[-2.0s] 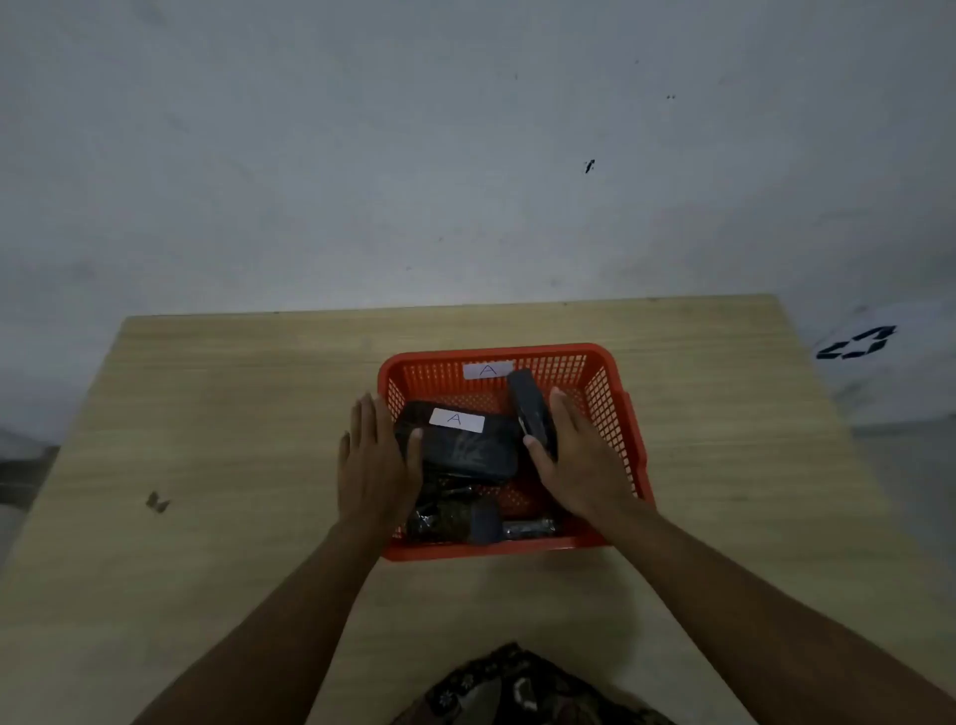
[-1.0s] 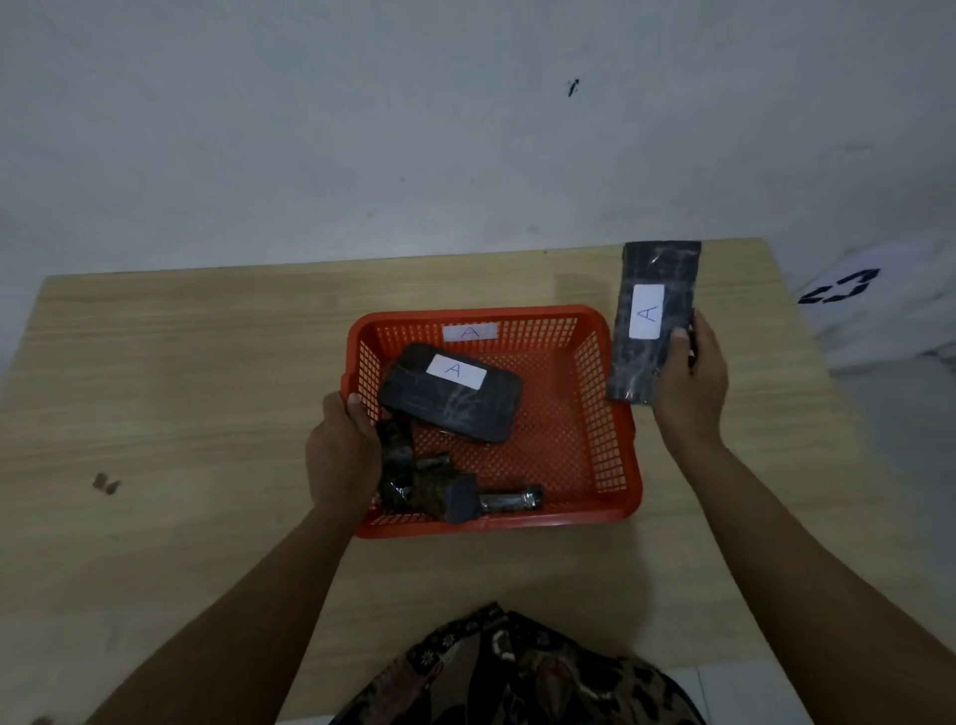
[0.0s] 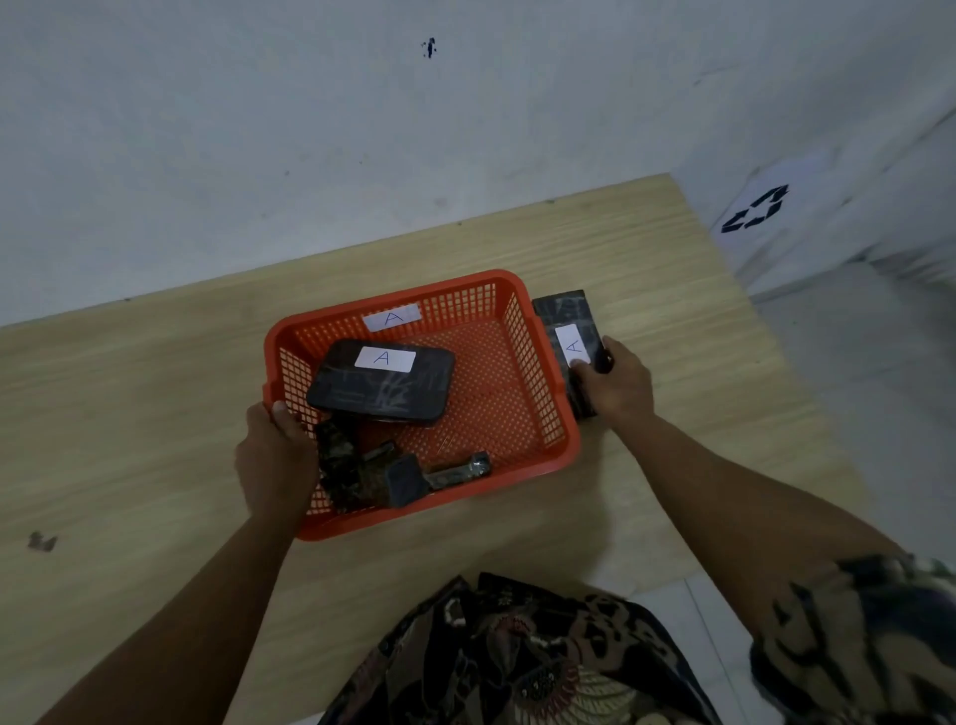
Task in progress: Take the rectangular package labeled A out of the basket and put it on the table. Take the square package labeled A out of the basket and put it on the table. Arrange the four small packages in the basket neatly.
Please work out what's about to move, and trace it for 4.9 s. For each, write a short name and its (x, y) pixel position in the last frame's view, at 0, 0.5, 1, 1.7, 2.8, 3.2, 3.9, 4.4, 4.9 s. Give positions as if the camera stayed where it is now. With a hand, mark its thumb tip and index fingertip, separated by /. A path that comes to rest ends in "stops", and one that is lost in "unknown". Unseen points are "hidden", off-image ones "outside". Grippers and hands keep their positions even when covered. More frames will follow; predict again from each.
square black package labeled A: (382, 381) (384, 383) (387, 389) (481, 228) (438, 266) stops
small dark package with small square A label: (391, 480) (391, 480) (391, 480) (391, 480) (391, 480) (395, 487) (361, 356) (345, 361) (326, 354)
left hand: (277, 404)/(279, 423) (311, 386)/(281, 359) (395, 301)/(382, 313) (395, 299)/(382, 316) (354, 323)/(330, 291) (284, 341)/(263, 335) (270, 336)/(285, 362) stops
right hand: (574, 359)/(589, 347) (425, 341)/(435, 333) (410, 368)/(430, 357) (510, 220)/(528, 202) (411, 305)/(414, 304) (369, 482)/(382, 439) (356, 363)/(365, 343) (339, 357)/(352, 350) (328, 369)/(341, 359)

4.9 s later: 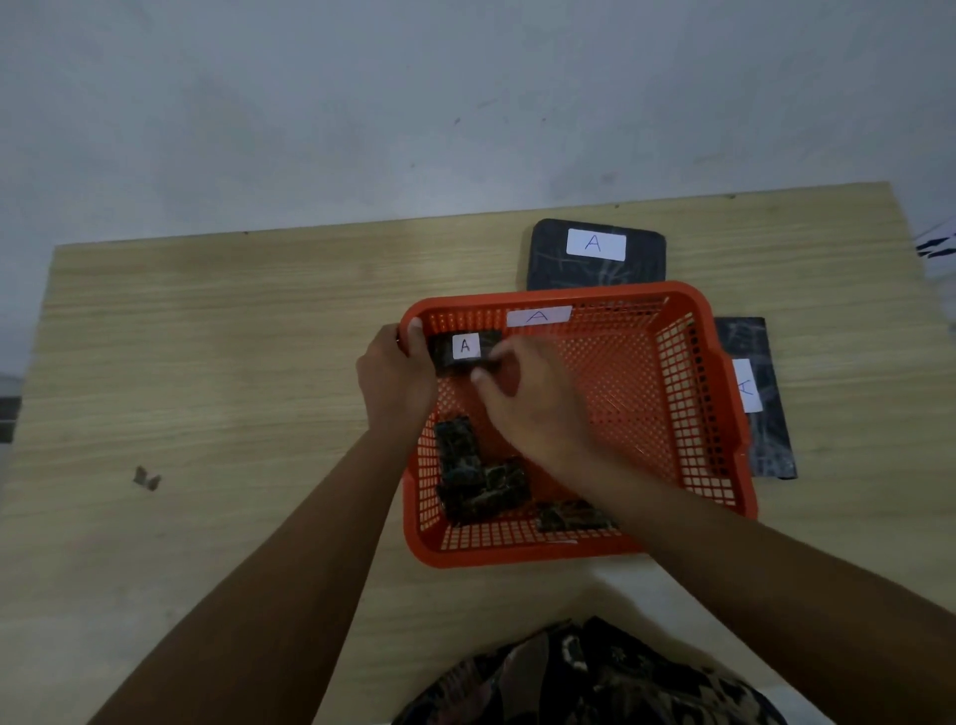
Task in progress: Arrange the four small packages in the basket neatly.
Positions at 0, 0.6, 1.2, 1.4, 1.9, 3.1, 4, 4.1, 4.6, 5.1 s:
small black package with wide A label: (459, 453) (460, 438) (547, 352) (552, 355) (548, 366) (539, 352) (544, 359) stops
small shiny camouflage package labeled A: (491, 490) (491, 490) (491, 490) (491, 490) (491, 490) (491, 490) (480, 504) (479, 504) (485, 510) (480, 518)
right hand: (473, 370)/(487, 360) (473, 460)/(445, 433) (555, 348)/(548, 333) (557, 357)/(559, 325) (539, 376)/(538, 329) (536, 386)/(543, 342) (490, 491)/(492, 486) (488, 501)/(483, 486) (503, 494)/(500, 487) (501, 527)/(489, 490)

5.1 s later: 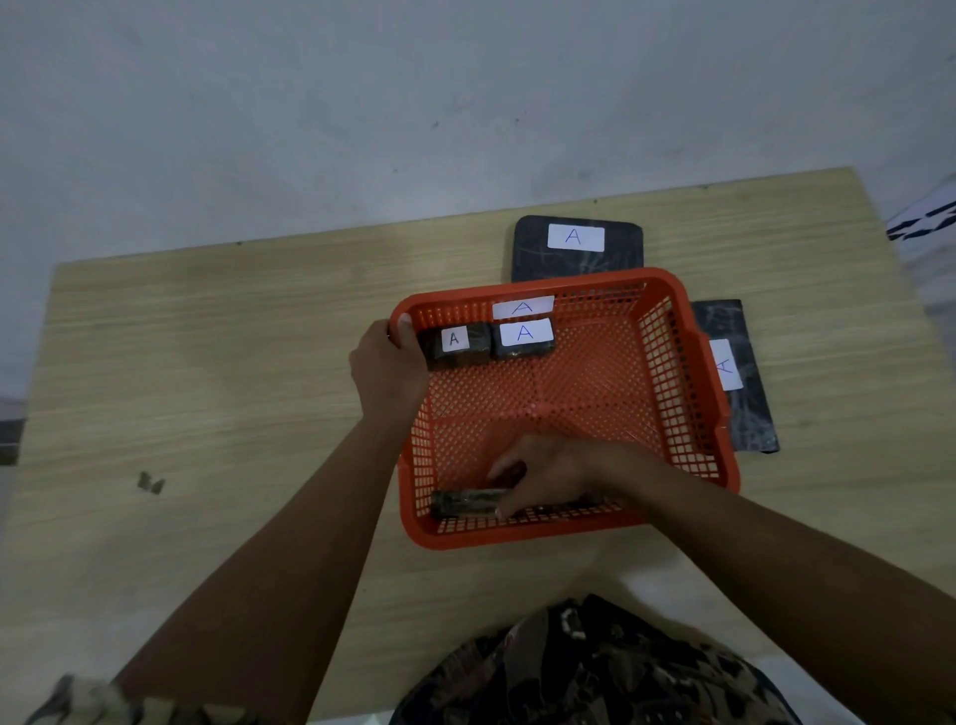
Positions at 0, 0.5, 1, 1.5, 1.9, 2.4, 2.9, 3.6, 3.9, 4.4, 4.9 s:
small shiny camouflage package labeled A: (475, 502) (521, 371) (557, 342) (480, 400) (466, 392) stops
small shiny camouflage package labeled A: (570, 486) (570, 486) (570, 486) (570, 486) (570, 486) (570, 486) (589, 498) (552, 419) (547, 347) (560, 388) (544, 376)
right hand: (495, 508)/(484, 476) (544, 414)/(511, 353) (540, 332)/(525, 323) (491, 402)/(495, 379) (475, 391)/(492, 381) (477, 392)/(503, 392) (526, 492)/(522, 447) (534, 396)/(528, 381) (531, 353)/(527, 295) (562, 385)/(568, 356) (550, 372)/(557, 349)

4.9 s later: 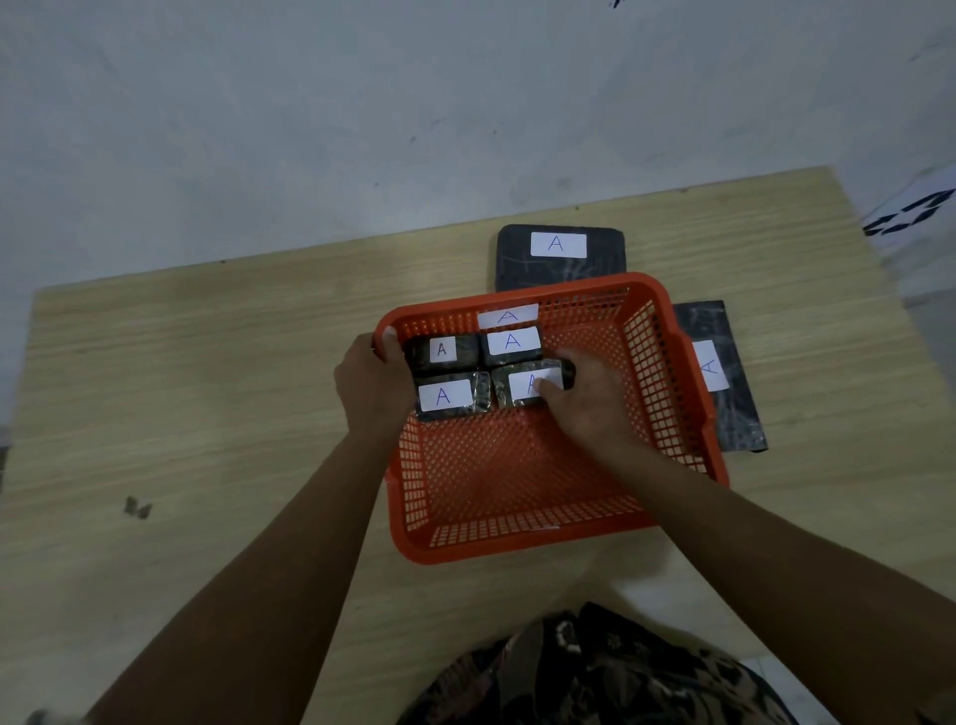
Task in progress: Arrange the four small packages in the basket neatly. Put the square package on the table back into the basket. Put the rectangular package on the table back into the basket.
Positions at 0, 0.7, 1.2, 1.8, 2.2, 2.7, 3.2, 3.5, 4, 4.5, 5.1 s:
long rectangular black package labeled A: (720, 374) (720, 374) (720, 374) (720, 374) (720, 374) (720, 374) (720, 374) (720, 374) (720, 374) (729, 359) (824, 237)
square black package labeled A: (560, 257) (560, 257) (546, 256) (539, 257) (561, 196) (547, 420) (497, 472) stops
left hand: (384, 325)/(390, 348) (418, 330)/(384, 302) (510, 292)/(476, 309) (510, 292)/(477, 306) (503, 294)/(475, 310) (472, 302)/(445, 318) (474, 302)/(444, 320) (475, 302)/(442, 321) (579, 287)/(558, 274) (598, 286)/(566, 299) (592, 286)/(565, 308)
right hand: (538, 380)/(544, 356) (549, 362)/(561, 329) (546, 247)/(558, 213) (534, 285)/(548, 223) (575, 215)/(600, 146) (535, 399)/(524, 372) (488, 429)/(475, 407) (492, 433)/(483, 408) (688, 304)/(684, 292) (697, 371)/(713, 375) (758, 259)/(814, 232)

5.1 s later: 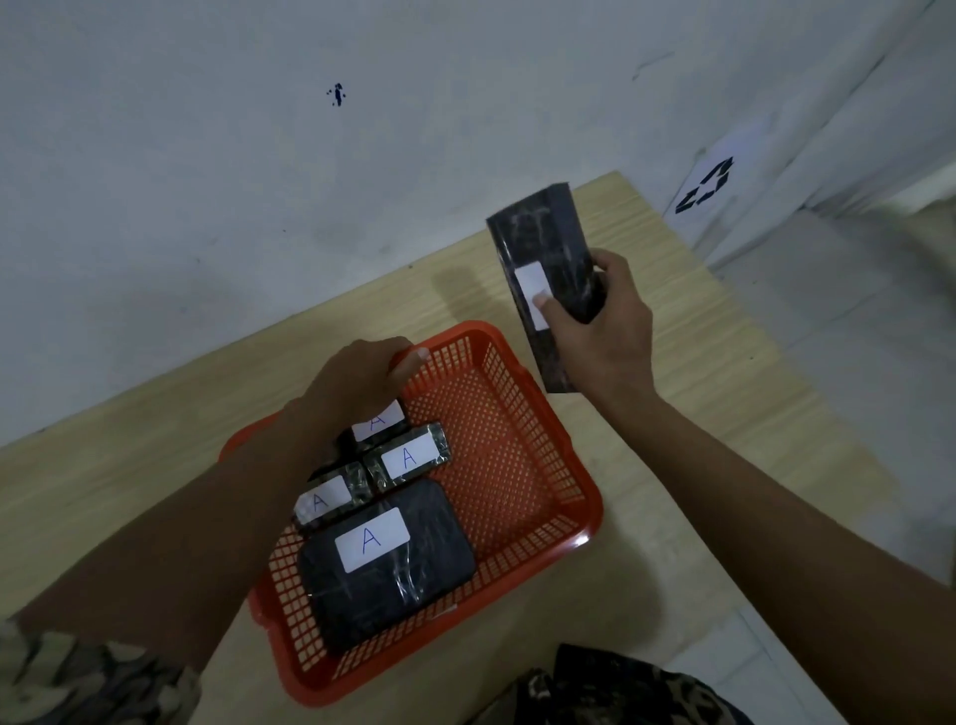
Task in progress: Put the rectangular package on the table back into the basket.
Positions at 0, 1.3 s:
long rectangular black package labeled A: (548, 284) (448, 428)
left hand: (422, 348)/(410, 374) (398, 358)/(385, 379)
right hand: (538, 295)/(578, 258) (451, 473)/(483, 391)

